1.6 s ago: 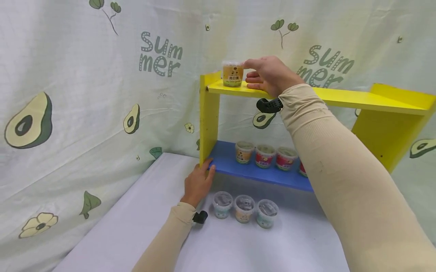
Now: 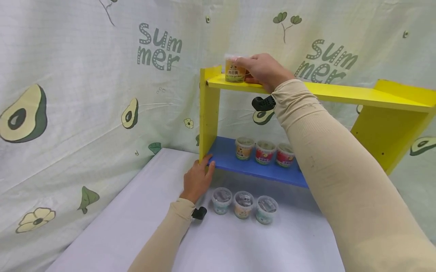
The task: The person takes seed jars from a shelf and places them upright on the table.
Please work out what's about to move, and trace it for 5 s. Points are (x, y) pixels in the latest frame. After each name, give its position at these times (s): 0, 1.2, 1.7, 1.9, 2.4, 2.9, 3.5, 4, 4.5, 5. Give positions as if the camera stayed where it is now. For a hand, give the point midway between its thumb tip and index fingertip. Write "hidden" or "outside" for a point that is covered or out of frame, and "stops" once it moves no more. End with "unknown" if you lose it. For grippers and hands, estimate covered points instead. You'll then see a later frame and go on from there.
orange-label seed jar: (236, 69) (251, 59) (267, 56) (274, 58) (294, 59) (313, 72) (310, 108) (311, 137) (309, 154) (303, 173)
right hand: (235, 61) (250, 49) (267, 47) (273, 47) (299, 47) (320, 60) (319, 95) (317, 127) (316, 144) (310, 166)

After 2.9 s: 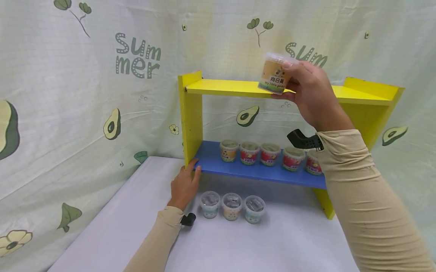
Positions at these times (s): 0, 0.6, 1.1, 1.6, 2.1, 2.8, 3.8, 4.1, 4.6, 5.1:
orange-label seed jar: (276, 73) (278, 106) (282, 133) (283, 149) (281, 168) (287, 183) (286, 195) (286, 199) (282, 203) (279, 207)
right hand: (284, 62) (286, 94) (289, 123) (290, 140) (287, 161) (295, 176) (295, 190) (294, 194) (290, 200) (284, 205)

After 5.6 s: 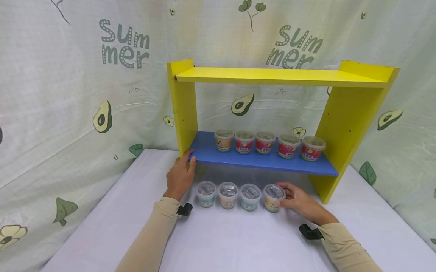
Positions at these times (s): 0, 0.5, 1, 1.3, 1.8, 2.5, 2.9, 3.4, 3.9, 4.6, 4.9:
right hand: (279, 196) (277, 196) (277, 196) (281, 193) (296, 183) (324, 155) (328, 151) (325, 145) (322, 144) (326, 145) (326, 146)

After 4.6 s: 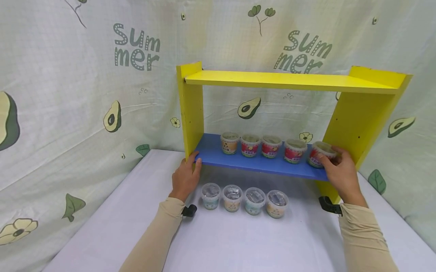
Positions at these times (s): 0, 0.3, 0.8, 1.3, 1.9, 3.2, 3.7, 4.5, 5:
red-label seed jar: (321, 155) (321, 156) (322, 157) (321, 161) (321, 171) (310, 194) (305, 199) (302, 203) (300, 205)
right hand: (333, 151) (334, 152) (336, 151) (334, 156) (335, 168) (322, 192) (316, 198) (312, 202) (309, 203)

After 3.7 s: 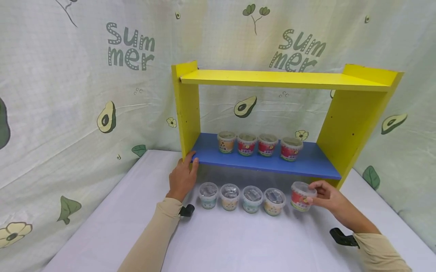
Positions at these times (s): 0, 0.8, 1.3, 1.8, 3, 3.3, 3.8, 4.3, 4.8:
right hand: (313, 195) (308, 199) (306, 201) (304, 202) (316, 189) (319, 185) (320, 170) (322, 153) (318, 151)

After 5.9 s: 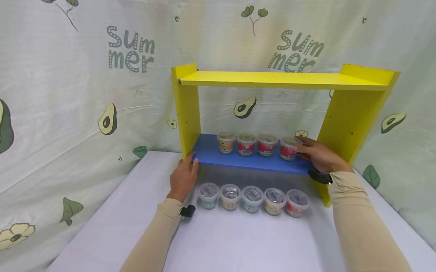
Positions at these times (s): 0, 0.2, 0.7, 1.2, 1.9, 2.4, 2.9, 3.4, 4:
red-label seed jar: (290, 149) (289, 149) (291, 149) (294, 150) (297, 150) (306, 149) (312, 152) (314, 159) (324, 166)
right hand: (298, 142) (297, 141) (298, 143) (300, 143) (307, 144) (318, 145) (325, 149) (324, 155) (333, 161)

